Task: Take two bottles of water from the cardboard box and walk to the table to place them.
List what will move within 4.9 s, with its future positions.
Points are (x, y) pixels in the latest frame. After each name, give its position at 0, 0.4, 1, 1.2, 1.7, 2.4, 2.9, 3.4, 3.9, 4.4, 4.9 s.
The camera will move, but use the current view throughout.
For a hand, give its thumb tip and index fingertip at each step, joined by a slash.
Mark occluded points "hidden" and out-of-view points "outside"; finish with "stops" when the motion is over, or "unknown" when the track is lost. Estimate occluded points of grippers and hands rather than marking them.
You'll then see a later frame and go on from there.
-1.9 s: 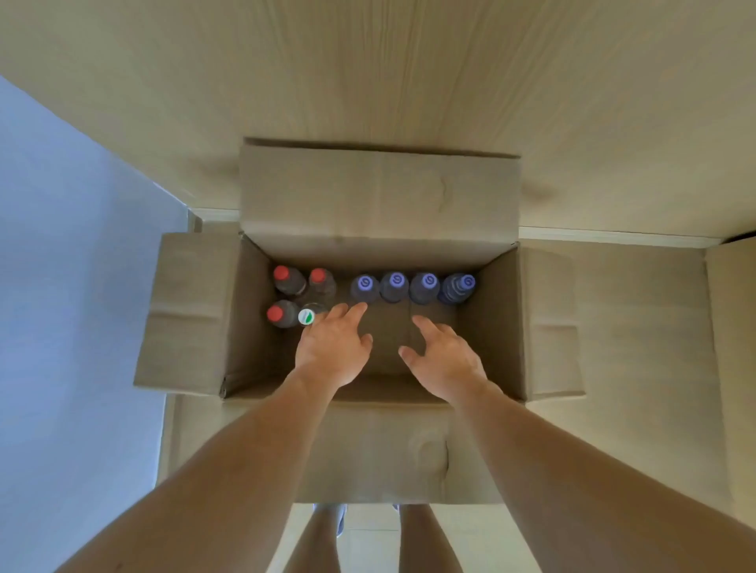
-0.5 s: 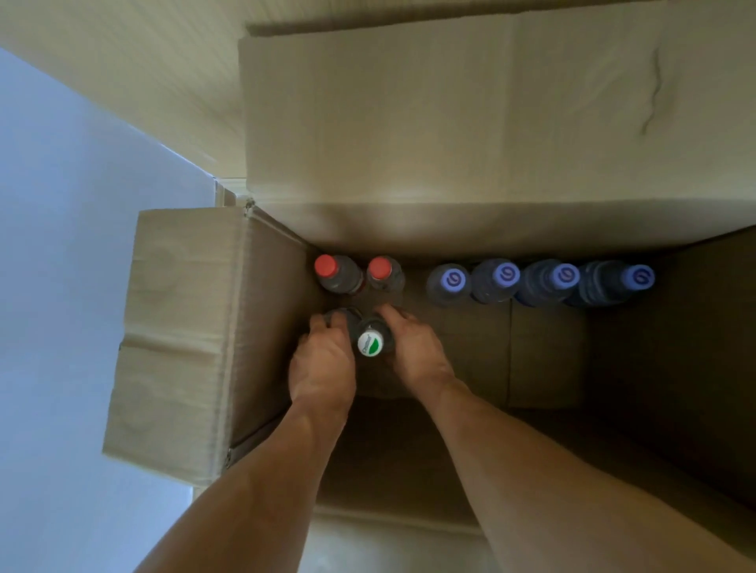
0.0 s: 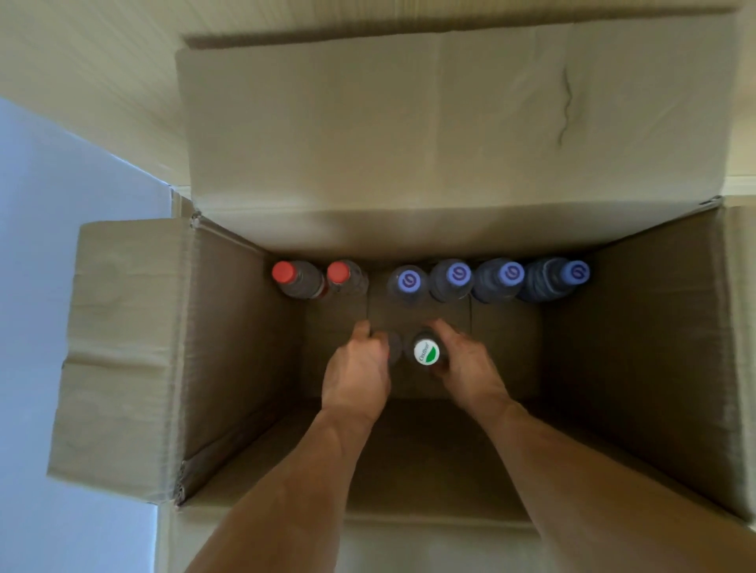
red-capped water bottle with red and white label: (389, 347) (390, 356) (399, 343) (394, 319) hidden hidden hidden hidden hidden hidden hidden
white-capped water bottle with green label: (425, 347) (437, 345) (468, 341) (501, 327) hidden hidden hidden hidden hidden hidden hidden
left hand: (379, 357)/(380, 337) (390, 392)/(384, 330) (413, 365)/(409, 319) (427, 291)/(422, 276) unknown
right hand: (432, 370)/(425, 323) (440, 372)/(435, 315) (445, 369)/(455, 315) (463, 324)/(462, 275) outside/(704, 177) unknown

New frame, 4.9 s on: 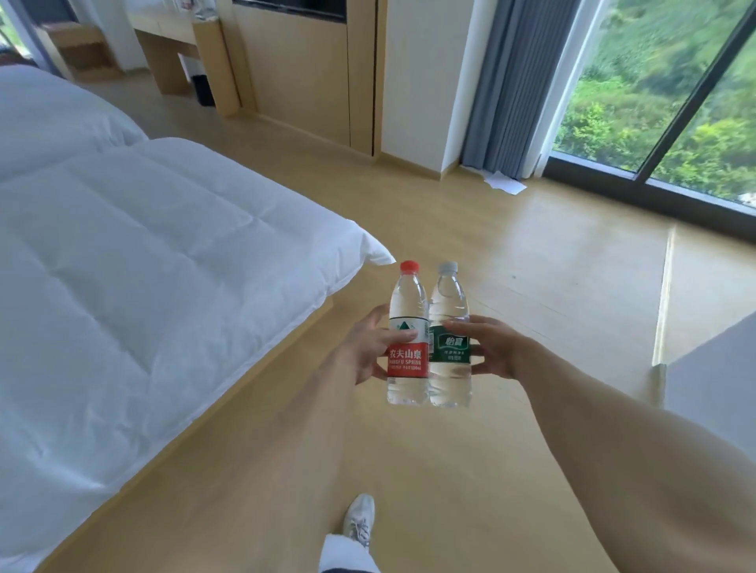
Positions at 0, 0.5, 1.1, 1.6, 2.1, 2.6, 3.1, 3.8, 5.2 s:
red-capped water bottle with red and white label: (408, 336) (420, 231) (447, 167) (411, 146) (395, 121) (387, 100) (361, 95) (305, 80) (217, 50)
white-capped water bottle with green label: (449, 337) (451, 233) (472, 164) (431, 141) (412, 117) (402, 96) (374, 91) (317, 77) (228, 48)
left hand: (417, 339)/(405, 311) (426, 229)/(419, 215) (453, 163)/(443, 156) (416, 142)/(407, 139) (399, 117)/(391, 116) (391, 97)/(382, 95) (365, 92)/(357, 94) (309, 76)/(302, 81) (220, 47)/(215, 50)
right hand: (441, 328)/(441, 328) (446, 224)/(448, 232) (467, 157)/(467, 163) (427, 135)/(426, 141) (408, 112)/(409, 117) (399, 91)/(399, 95) (370, 86)/(370, 92) (313, 72)/(314, 79) (224, 44)/(227, 50)

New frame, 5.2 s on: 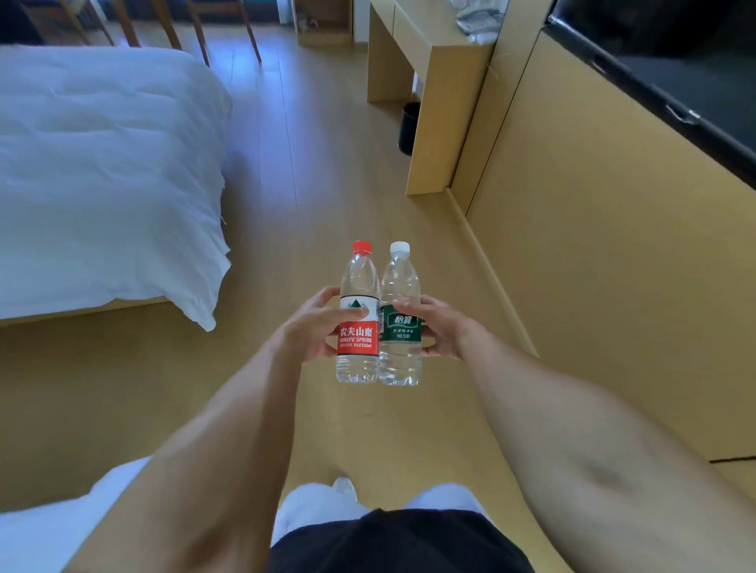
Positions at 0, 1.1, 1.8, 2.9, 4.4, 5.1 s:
red-capped water bottle with red and white label: (358, 314) (344, 129) (330, 64) (332, 9) outside outside
white-capped water bottle with green label: (400, 315) (370, 128) (349, 63) (346, 11) outside outside
left hand: (368, 319)/(356, 296) (351, 124)/(337, 121) (334, 59)/(329, 59) (335, 5)/(333, 5) outside outside
right hand: (391, 307)/(396, 309) (364, 117)/(367, 128) (344, 51)/(349, 65) (343, 2)/(347, 13) outside outside

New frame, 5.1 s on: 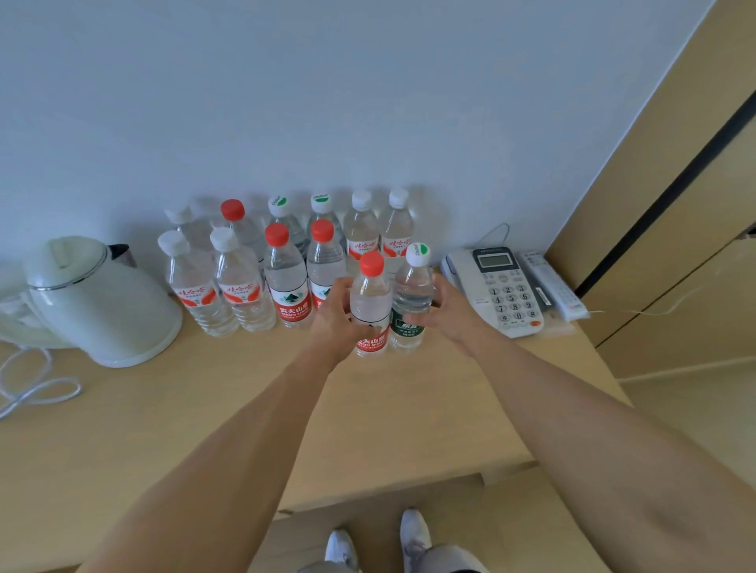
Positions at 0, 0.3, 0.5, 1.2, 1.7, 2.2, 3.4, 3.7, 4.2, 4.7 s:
red-capped water bottle with red and white label: (371, 305) (372, 305) (370, 306) (378, 301) (377, 266) (371, 266) (370, 268) (371, 268) (373, 269) (377, 272)
white-capped water bottle with green label: (411, 298) (411, 295) (409, 295) (413, 293) (413, 283) (404, 263) stops
left hand: (381, 334)/(361, 289) (382, 335)/(369, 287) (384, 332)/(364, 289) (380, 265)/(377, 243) (376, 237)/(373, 219) (369, 231)/(368, 214) (367, 231)/(360, 212) (367, 233)/(360, 214) (368, 234)/(360, 211) (366, 226)/(352, 214)
right hand: (403, 325)/(412, 279) (406, 322)/(412, 279) (404, 322)/(410, 280) (406, 301)/(416, 261) (410, 288)/(419, 254) (400, 266)/(409, 234) (402, 270)/(415, 247) stops

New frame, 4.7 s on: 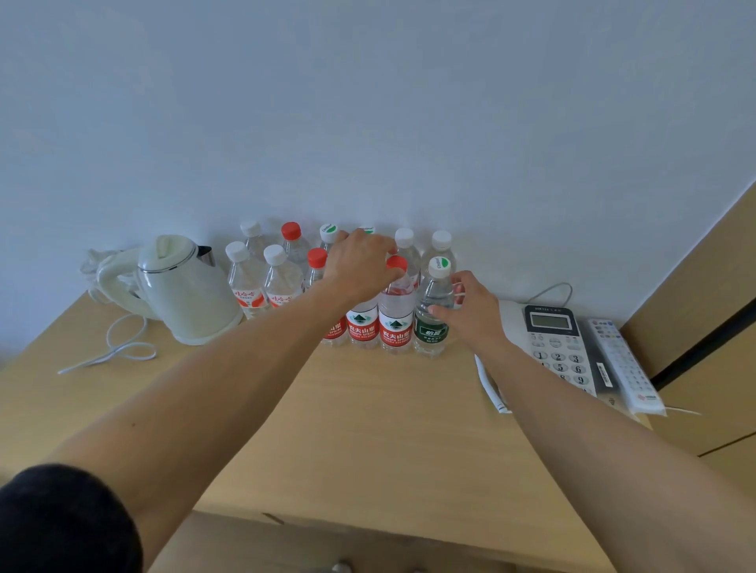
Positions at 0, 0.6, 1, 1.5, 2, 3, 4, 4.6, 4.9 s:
red-capped water bottle with red and white label: (397, 307) (393, 330) (393, 330) (393, 330) hidden hidden hidden hidden hidden
white-capped water bottle with green label: (433, 307) (432, 323) (432, 323) (432, 323) hidden hidden hidden hidden hidden
left hand: (398, 262)/(390, 249) (412, 261)/(395, 243) (469, 307)/(459, 270) (748, 540)/(729, 472) outside unknown
right hand: (428, 309)/(449, 287) (446, 304)/(466, 274) (500, 361)/(531, 330) outside unknown

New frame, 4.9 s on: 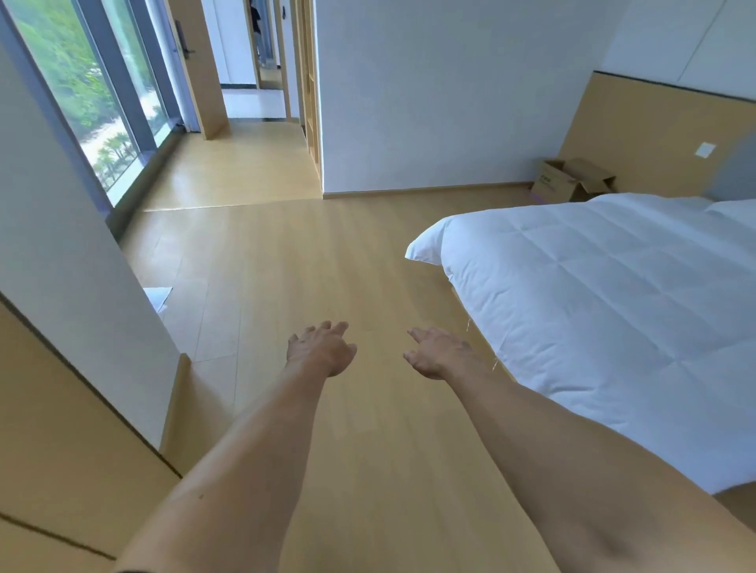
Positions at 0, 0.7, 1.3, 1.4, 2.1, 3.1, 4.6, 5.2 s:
left hand: (352, 341)/(343, 321) (335, 231)/(330, 224) (342, 182)/(339, 178) (342, 172)/(339, 169) (369, 145)/(369, 143) (433, 122)/(436, 122) (526, 117)/(531, 117) (550, 121)/(555, 123)
right hand: (405, 349)/(411, 328) (368, 237)/(374, 232) (366, 186)/(370, 186) (365, 176)/(370, 175) (387, 149)/(392, 149) (442, 128)/(448, 129) (530, 120)/(537, 122) (553, 127)/(558, 130)

